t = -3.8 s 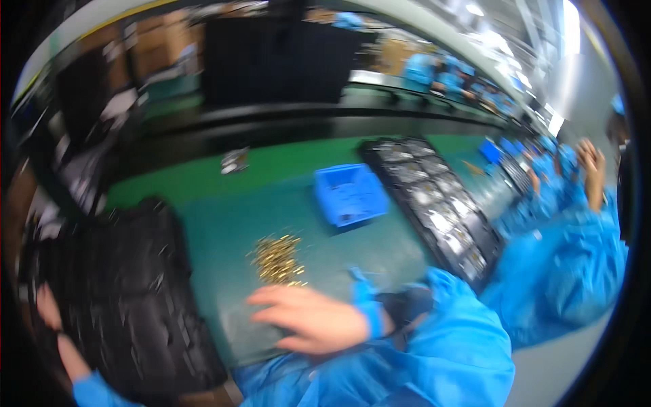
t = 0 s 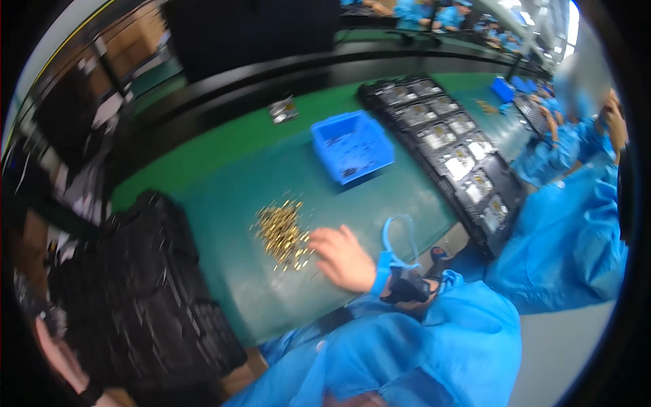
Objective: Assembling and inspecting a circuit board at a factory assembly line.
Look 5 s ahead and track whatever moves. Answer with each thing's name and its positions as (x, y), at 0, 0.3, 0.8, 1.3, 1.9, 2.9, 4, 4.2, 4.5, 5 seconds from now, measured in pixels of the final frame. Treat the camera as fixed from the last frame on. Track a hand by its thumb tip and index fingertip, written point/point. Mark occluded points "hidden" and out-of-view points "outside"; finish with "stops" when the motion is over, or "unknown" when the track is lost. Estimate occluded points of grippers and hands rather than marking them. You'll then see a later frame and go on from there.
black circuit board: hidden (220, 367) (341, 298) (328, 308) (324, 279) (320, 308) (315, 281) (330, 299) (327, 318) (319, 309)
right hand: (320, 266)/(310, 247) (327, 258)/(319, 236) (338, 292)/(325, 289) (335, 304)/(321, 298) (354, 287)/(338, 265) (532, 294)/(528, 273) (348, 282)/(341, 278) (348, 279)/(341, 283) (320, 287)/(322, 284) (317, 249)/(317, 245)

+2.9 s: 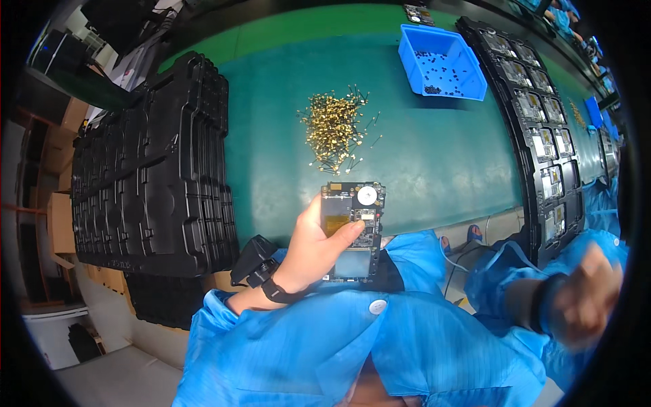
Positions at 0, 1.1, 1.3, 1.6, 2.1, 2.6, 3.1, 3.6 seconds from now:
black circuit board: (351, 233) (359, 196) (370, 226) (354, 248) (349, 234) (350, 232) (351, 232) (350, 242)
short gold-tipped antenna cable: hidden hidden hidden hidden hidden hidden (368, 167) (359, 192)
left hand: (364, 226)/(355, 195) (263, 199)/(231, 167) (370, 244)/(352, 194) (368, 235)/(360, 222) (351, 208)/(347, 190) (356, 208)/(349, 191) (350, 200)/(344, 176) (353, 204)/(357, 198)
right hand: (574, 340)/(588, 312) (399, 213)/(391, 206) (402, 209)/(392, 210) (362, 206)/(365, 203) (372, 163)/(374, 157) (368, 165)/(371, 161) (374, 167)/(379, 162) (374, 185)/(381, 179)

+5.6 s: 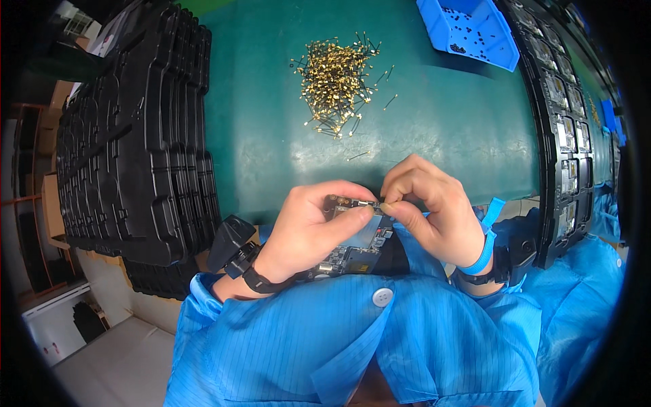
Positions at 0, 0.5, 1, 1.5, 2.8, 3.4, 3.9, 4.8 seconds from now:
black circuit board: (351, 237) (352, 238) (352, 239) (355, 237) (355, 241) (350, 241) (356, 220) (360, 236)
short gold-tipped antenna cable: (379, 206) (381, 205) (381, 207) (386, 207) (385, 213) (385, 213) (399, 180) (404, 203)
left hand: (367, 215)/(373, 201) (370, 218)/(374, 202) (372, 223)/(374, 205) (368, 226)/(371, 209) (368, 231)/(371, 215) (364, 228)/(371, 208) (376, 203)/(377, 179) (384, 213)/(389, 196)
right hand: (389, 209)/(394, 202) (388, 209)/(395, 201) (391, 211)/(395, 203) (389, 223)/(387, 206) (392, 225)/(385, 210) (389, 218)/(389, 209) (401, 188)/(400, 179) (406, 204)/(411, 196)

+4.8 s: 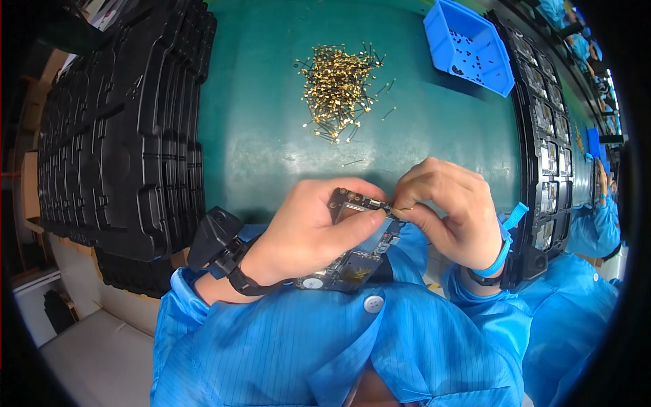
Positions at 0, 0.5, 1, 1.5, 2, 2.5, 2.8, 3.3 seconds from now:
short gold-tipped antenna cable: (400, 211) (401, 214) (401, 211) (405, 217) (406, 227) (406, 231) (399, 217) (398, 219)
left hand: (378, 219)/(382, 203) (382, 229)/(382, 208) (380, 230)/(381, 213) (379, 234)/(383, 216) (379, 239)/(385, 222) (379, 241)/(384, 223) (378, 235)/(381, 221) (373, 236)/(378, 219)
right hand: (400, 212)/(407, 204) (399, 214)/(407, 208) (402, 221)/(402, 202) (404, 229)/(401, 218) (409, 234)/(405, 223) (408, 232)/(405, 223) (405, 227)/(403, 217) (405, 228)/(401, 217)

